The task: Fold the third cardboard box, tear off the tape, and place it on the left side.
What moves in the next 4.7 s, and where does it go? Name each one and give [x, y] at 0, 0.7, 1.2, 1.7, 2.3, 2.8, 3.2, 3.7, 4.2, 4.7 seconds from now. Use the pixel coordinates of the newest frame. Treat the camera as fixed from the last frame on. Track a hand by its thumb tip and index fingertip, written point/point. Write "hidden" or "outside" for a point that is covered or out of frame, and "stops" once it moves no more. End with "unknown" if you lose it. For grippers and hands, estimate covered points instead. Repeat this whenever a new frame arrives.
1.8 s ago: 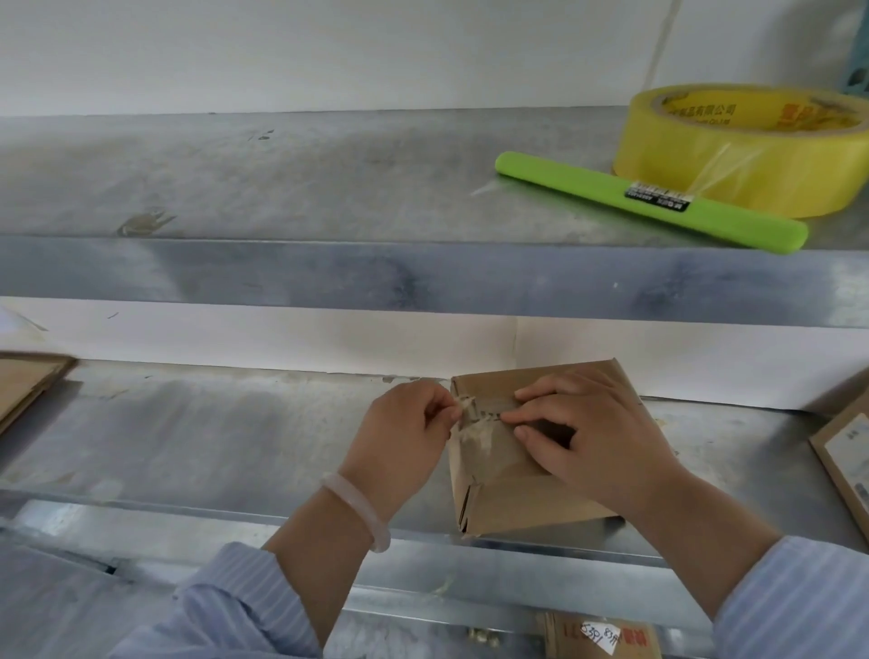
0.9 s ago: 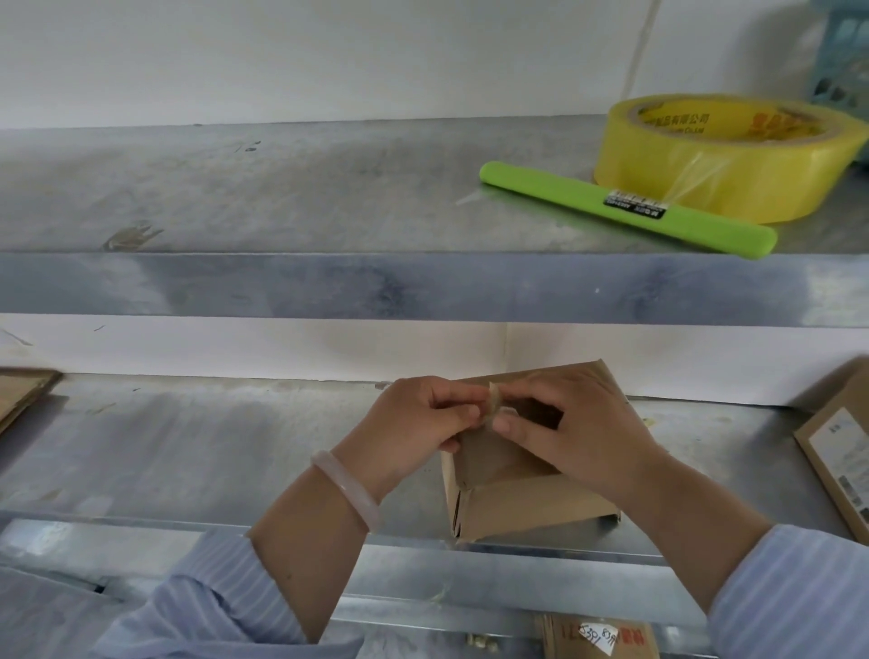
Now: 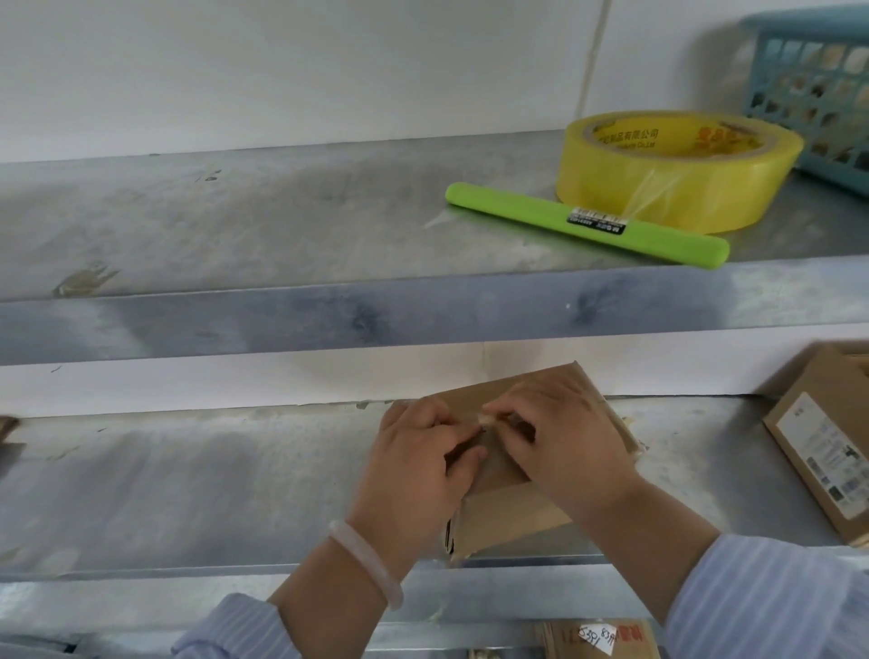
small brown cardboard box with shipping label: [523, 465] [519, 464] [516, 463] [518, 465] [525, 464] [531, 460] [531, 460] [529, 460] [533, 456] [535, 447]
crumpled strip of clear packing tape: [487, 421] [511, 416] [516, 416] [516, 417] [541, 406] [560, 400] [544, 417] [567, 402] [590, 399] [598, 415]
left hand: [484, 445]/[484, 426] [481, 442]/[478, 406] [478, 442]/[480, 407] [505, 436]/[491, 393] [506, 437]/[495, 397] [518, 430]/[500, 406] [519, 432]/[499, 406] [516, 432]/[498, 405] [511, 432]/[497, 401] [582, 419]/[556, 368]
right hand: [486, 423]/[485, 416] [525, 417]/[517, 395] [528, 414]/[524, 410] [511, 414]/[526, 425] [536, 402]/[538, 394] [557, 393]/[566, 399] [537, 406]/[557, 423] [570, 401]/[572, 413] [597, 399]/[604, 408] [614, 381]/[595, 370]

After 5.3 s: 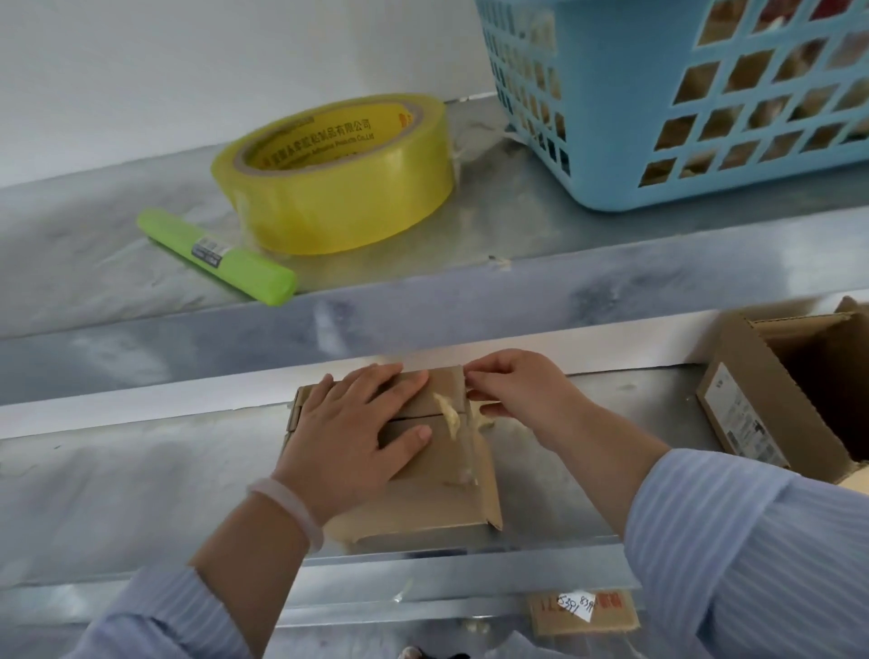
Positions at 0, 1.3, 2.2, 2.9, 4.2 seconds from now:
crumpled strip of clear packing tape: [456, 414] [461, 404] [461, 401] [464, 394] [457, 400]
left hand: [422, 424]/[423, 368] [429, 400]/[418, 354] [428, 398]/[416, 353] [430, 400]/[419, 353] [427, 406]/[420, 355]
right hand: [465, 375]/[461, 375] [483, 449]/[475, 467] [497, 427]/[493, 442] [500, 392]/[503, 383] [474, 422]/[474, 406]

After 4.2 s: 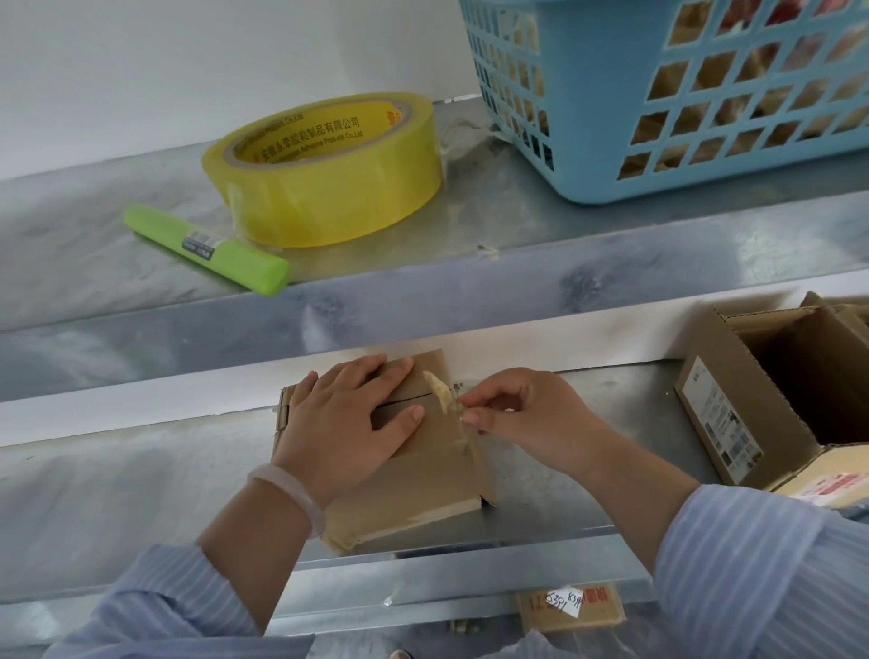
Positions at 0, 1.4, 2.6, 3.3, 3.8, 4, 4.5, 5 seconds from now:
crumpled strip of clear packing tape: [445, 395] [452, 422] [449, 413] [450, 411] [450, 408] [450, 408] [451, 411] [444, 388]
left hand: [416, 403]/[408, 354] [417, 426]/[424, 373] [415, 422]/[420, 367] [416, 417]/[418, 364] [415, 416]/[418, 363] [416, 415]/[418, 363] [416, 417]/[419, 362] [420, 402]/[416, 355]
right hand: [462, 418]/[462, 402] [447, 364]/[448, 369] [454, 354]/[451, 362] [463, 364]/[470, 372] [460, 392]/[456, 383] [458, 390]/[465, 383] [461, 393]/[466, 390] [416, 393]/[453, 383]

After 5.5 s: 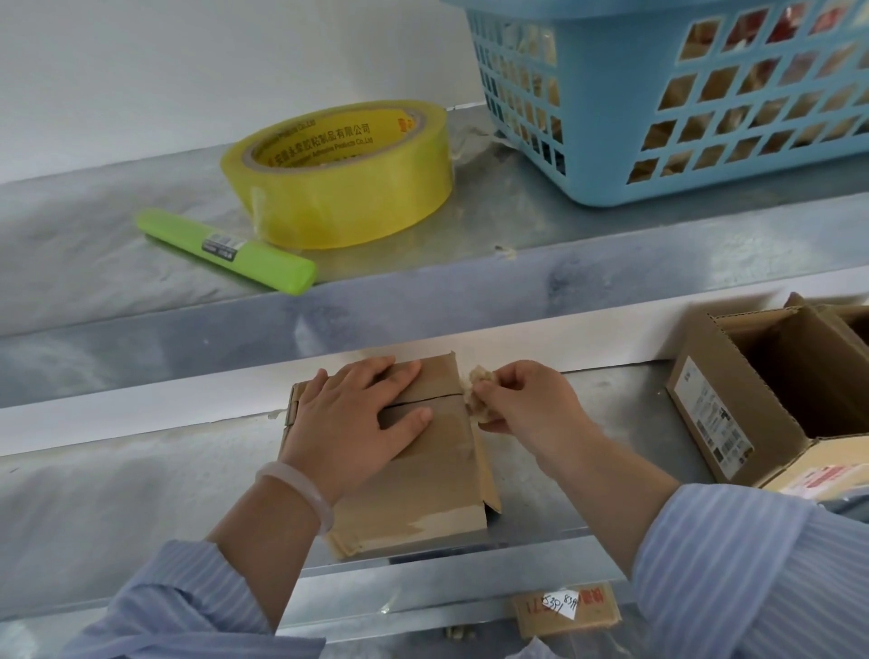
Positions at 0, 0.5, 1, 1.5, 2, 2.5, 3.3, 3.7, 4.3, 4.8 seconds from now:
crumpled strip of clear packing tape: [479, 391] [455, 396] [470, 398] [468, 401] [469, 404] [468, 405] [466, 408] [470, 407] stops
right hand: [474, 383]/[481, 390] [450, 387]/[460, 388] [472, 403]/[467, 408] [480, 399]/[481, 406] [467, 396]/[467, 404] [481, 419]/[477, 423] [466, 408]/[468, 417] [479, 411]/[489, 420] [477, 417]/[475, 418] [466, 431]/[469, 426]

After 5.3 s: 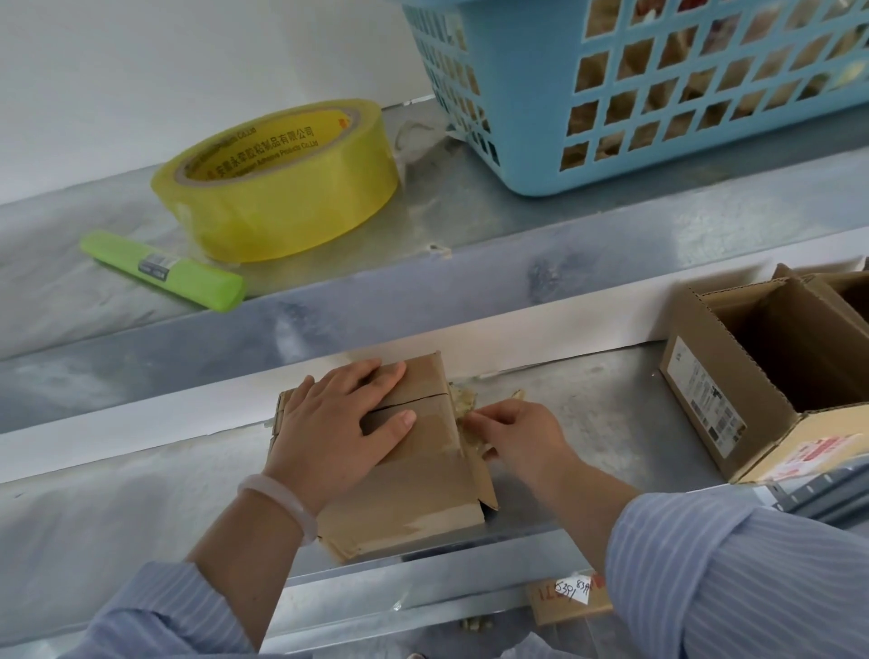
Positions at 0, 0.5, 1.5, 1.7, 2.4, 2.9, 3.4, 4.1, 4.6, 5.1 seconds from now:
small brown cardboard box with shipping label: [380, 452] [382, 453] [386, 454] [370, 460] [290, 513] [270, 508] [244, 559] [295, 546] [296, 531] [300, 520]
left hand: [406, 407]/[401, 359] [405, 409]/[401, 359] [387, 390]/[376, 345] [290, 393]/[289, 359] [233, 523]/[231, 439] [205, 490]/[182, 433] [195, 655]/[207, 544] [295, 555]/[293, 490] [292, 542]/[286, 477] [300, 529]/[292, 467]
right hand: [466, 418]/[466, 418] [459, 424]/[463, 416] [504, 377]/[501, 376] [456, 389]/[448, 394] [317, 525]/[345, 425] [313, 477]/[342, 404] [290, 596]/[332, 506] [317, 542]/[329, 475] [313, 536]/[341, 467] [312, 530]/[344, 459]

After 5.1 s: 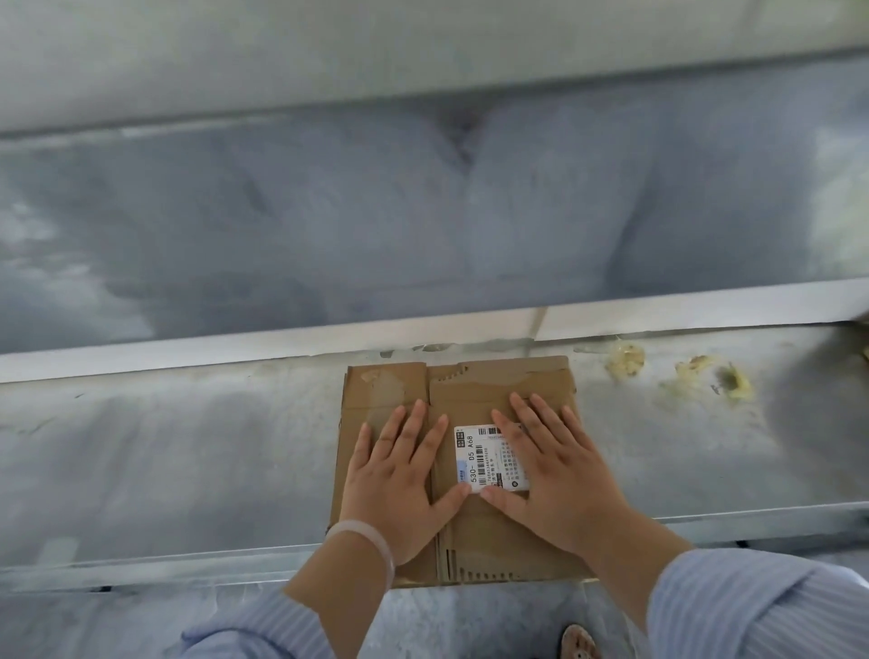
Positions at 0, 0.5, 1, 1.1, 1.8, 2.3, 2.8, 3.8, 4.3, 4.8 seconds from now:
small brown cardboard box with shipping label: [459, 470] [461, 470] [462, 470] [461, 464] [467, 463] [463, 466] [455, 472] outside outside outside
left hand: [466, 480]/[441, 408] [436, 503]/[434, 450] [452, 469]/[430, 420] [452, 452]/[429, 390] [411, 443]/[383, 385] [391, 454]/[358, 401] [372, 491]/[336, 440] outside outside outside
right hand: [484, 484]/[498, 406] [517, 491]/[518, 433] [488, 461]/[496, 389] [481, 442]/[490, 375] [512, 441]/[529, 374] [523, 441]/[559, 381] [523, 466]/[546, 395] outside outside outside

